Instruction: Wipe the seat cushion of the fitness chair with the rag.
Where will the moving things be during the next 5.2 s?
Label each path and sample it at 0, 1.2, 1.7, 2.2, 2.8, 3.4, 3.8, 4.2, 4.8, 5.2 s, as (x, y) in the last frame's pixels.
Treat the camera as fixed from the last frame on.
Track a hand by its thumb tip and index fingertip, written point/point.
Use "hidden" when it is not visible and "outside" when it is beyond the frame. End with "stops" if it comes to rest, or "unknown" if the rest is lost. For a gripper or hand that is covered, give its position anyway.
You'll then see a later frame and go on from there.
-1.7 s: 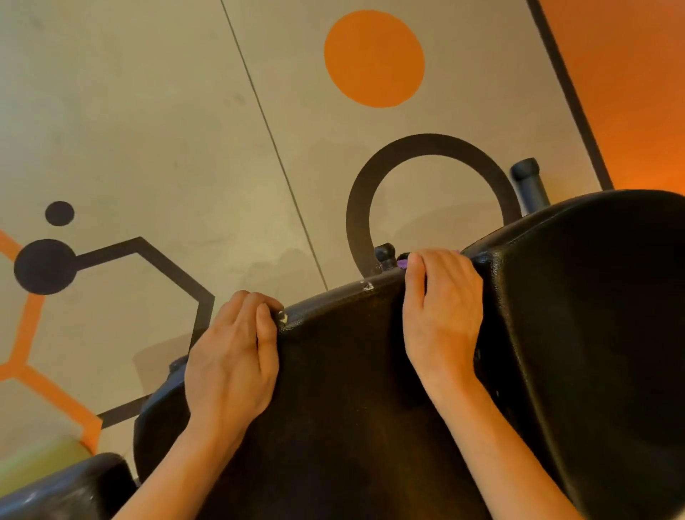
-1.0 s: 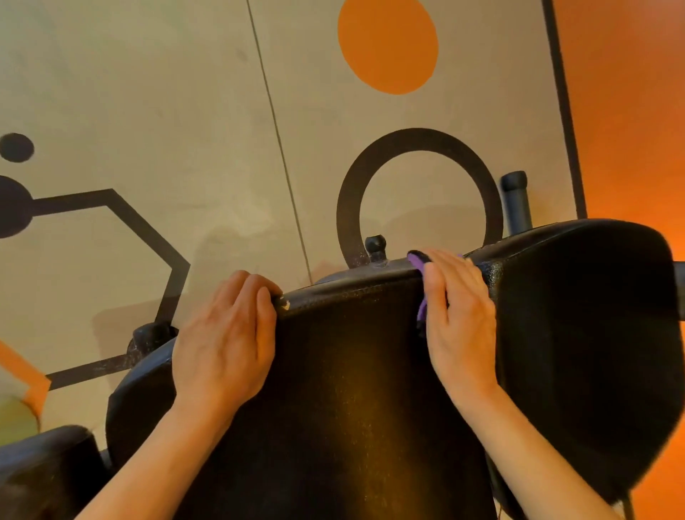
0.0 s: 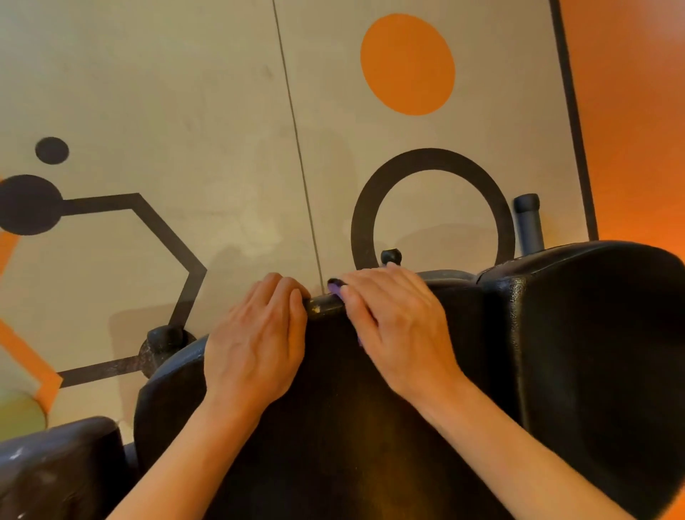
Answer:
purple and black rag: (339, 286) (291, 303) (360, 296) (314, 295) (223, 330) (258, 313) (177, 347) (156, 356) (162, 367) outside
left hand: (301, 291)/(305, 304) (169, 330)/(205, 342) (169, 330)/(207, 343) (174, 332)/(204, 344) (144, 363)/(181, 348) (141, 362)/(179, 343) (60, 438)/(73, 415) (64, 449)/(78, 428) (65, 466)/(74, 422) outside/(48, 503)
right hand: (349, 285)/(337, 289) (280, 335)/(273, 298) (356, 282)/(353, 288) (314, 283)/(317, 302) (216, 365)/(206, 328) (237, 336)/(239, 302) (171, 340)/(190, 351) (151, 358)/(168, 351) (131, 424)/(139, 380) outside

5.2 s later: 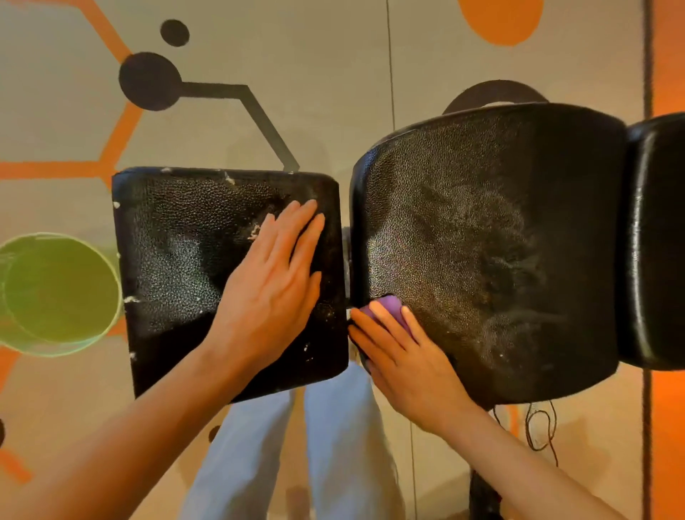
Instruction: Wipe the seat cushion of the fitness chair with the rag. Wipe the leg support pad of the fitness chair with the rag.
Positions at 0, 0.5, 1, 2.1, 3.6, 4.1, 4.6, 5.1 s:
purple and black rag: (383, 312) (384, 330) (401, 388) (336, 275) (340, 348) (333, 329) (327, 337) (328, 330)
left hand: (314, 269)/(309, 215) (329, 303)/(320, 248) (319, 357)/(309, 296) (258, 281)/(251, 221) (258, 281)/(251, 221) (258, 280)/(253, 221) (242, 285)/(256, 227) (235, 277)/(255, 227)
right hand: (371, 358)/(354, 320) (370, 368)/(352, 332) (402, 422)/(376, 388) (301, 308)/(315, 263) (336, 357)/(354, 324) (311, 351)/(337, 315) (324, 344)/(342, 314) (311, 342)/(341, 312)

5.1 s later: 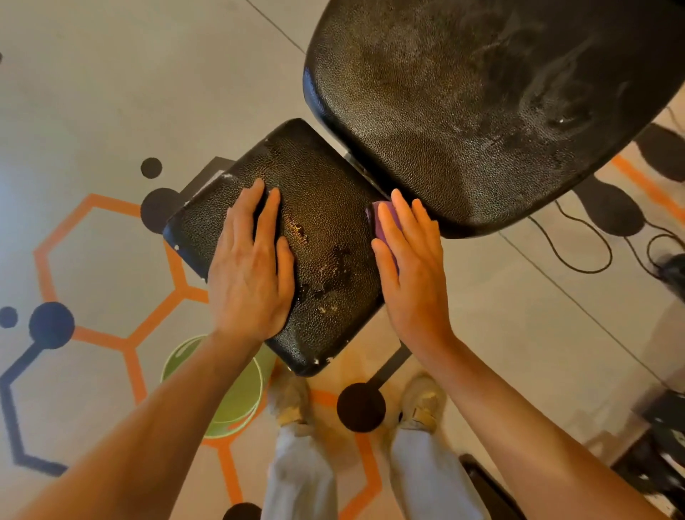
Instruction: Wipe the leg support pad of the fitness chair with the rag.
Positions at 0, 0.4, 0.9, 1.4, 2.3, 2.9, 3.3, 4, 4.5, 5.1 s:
purple and black rag: (385, 223) (334, 283) (330, 275) (376, 209) (324, 191) (266, 192) (270, 166) (185, 196) (269, 133) (202, 177)
left hand: (282, 233)/(268, 191) (278, 235)/(268, 192) (248, 232)/(258, 190) (249, 231)/(259, 191) (235, 225)/(238, 180) (206, 218)/(207, 176) (207, 220)/(206, 177) (173, 228)/(171, 192) (185, 231)/(162, 187) (183, 229)/(167, 191)
right hand: (379, 240)/(384, 203) (298, 311)/(319, 267) (302, 293)/(330, 250) (346, 220)/(381, 187) (295, 215)/(320, 171) (251, 223)/(258, 179) (254, 194)/(263, 151) (186, 234)/(167, 178) (259, 134)/(270, 98) (190, 192)/(194, 196)

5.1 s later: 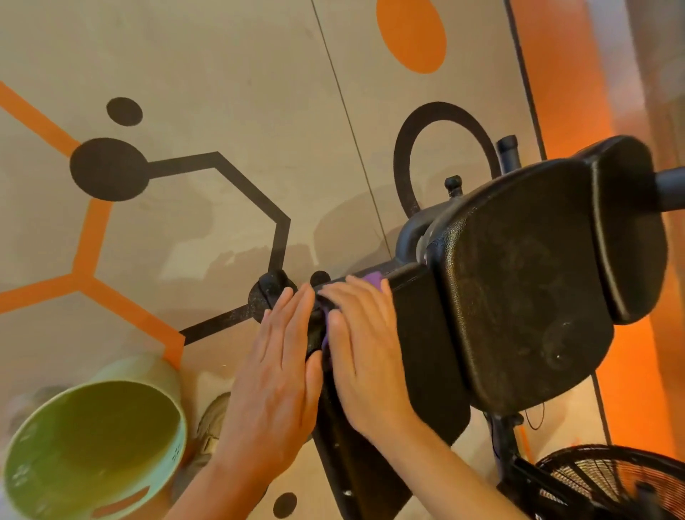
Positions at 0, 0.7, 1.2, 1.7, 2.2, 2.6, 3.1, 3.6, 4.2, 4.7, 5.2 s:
purple and black rag: (355, 295) (380, 280) (298, 321) (313, 315) (339, 310) (316, 343) (338, 357) (323, 313) (329, 327) (328, 415) (347, 454)
left hand: (319, 345)/(310, 286) (296, 370)/(293, 307) (281, 396)/(275, 326) (249, 389)/(271, 331) (263, 352)/(295, 310) (254, 352)/(297, 315) (233, 339)/(292, 327) (245, 322)/(267, 330) (258, 325)/(297, 301) (268, 386)/(307, 347) (281, 378)/(307, 340)
right hand: (342, 307)/(322, 297) (370, 282)/(352, 290) (288, 325)/(277, 327) (319, 288)/(300, 319) (302, 335)/(317, 285) (278, 381)/(290, 321) (320, 419)/(291, 362) (320, 323)/(315, 318) (301, 365)/(297, 318) (316, 450)/(308, 400) (332, 478)/(326, 435)

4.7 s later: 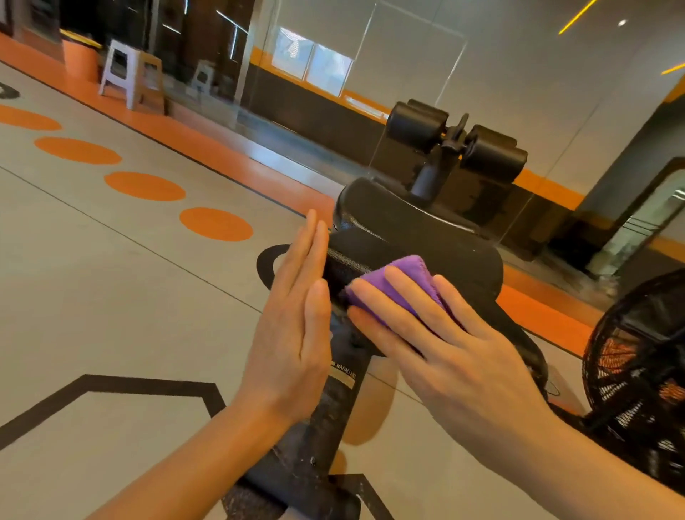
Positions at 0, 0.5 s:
purple and black rag: (396, 292) (446, 321)
right hand: (427, 352)/(371, 298) (469, 378)/(416, 325)

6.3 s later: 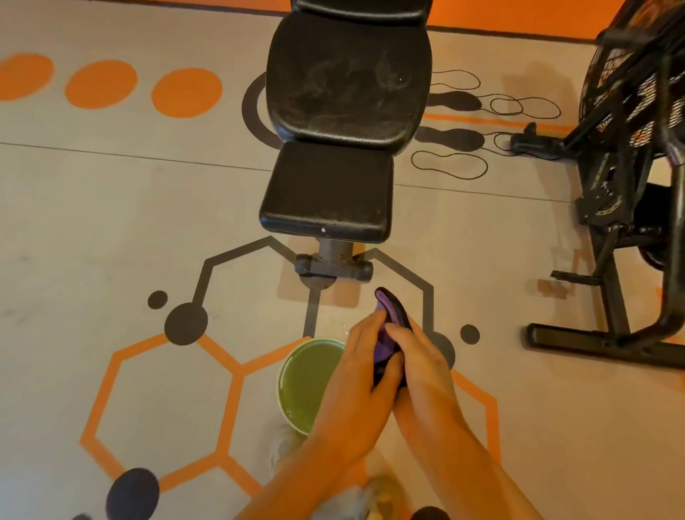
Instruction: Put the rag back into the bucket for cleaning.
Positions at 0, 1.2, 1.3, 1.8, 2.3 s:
purple and black rag: (390, 327) (306, 244) (317, 264) (367, 366) (369, 370)
left hand: (397, 352)/(387, 304) (284, 254)/(275, 213) (293, 270)/(288, 229) (333, 350)/(345, 326) (335, 359)/(349, 338)
right hand: (383, 319)/(376, 313) (300, 274)/(297, 243) (312, 293)/(314, 262) (373, 360)/(373, 353) (361, 372)/(376, 364)

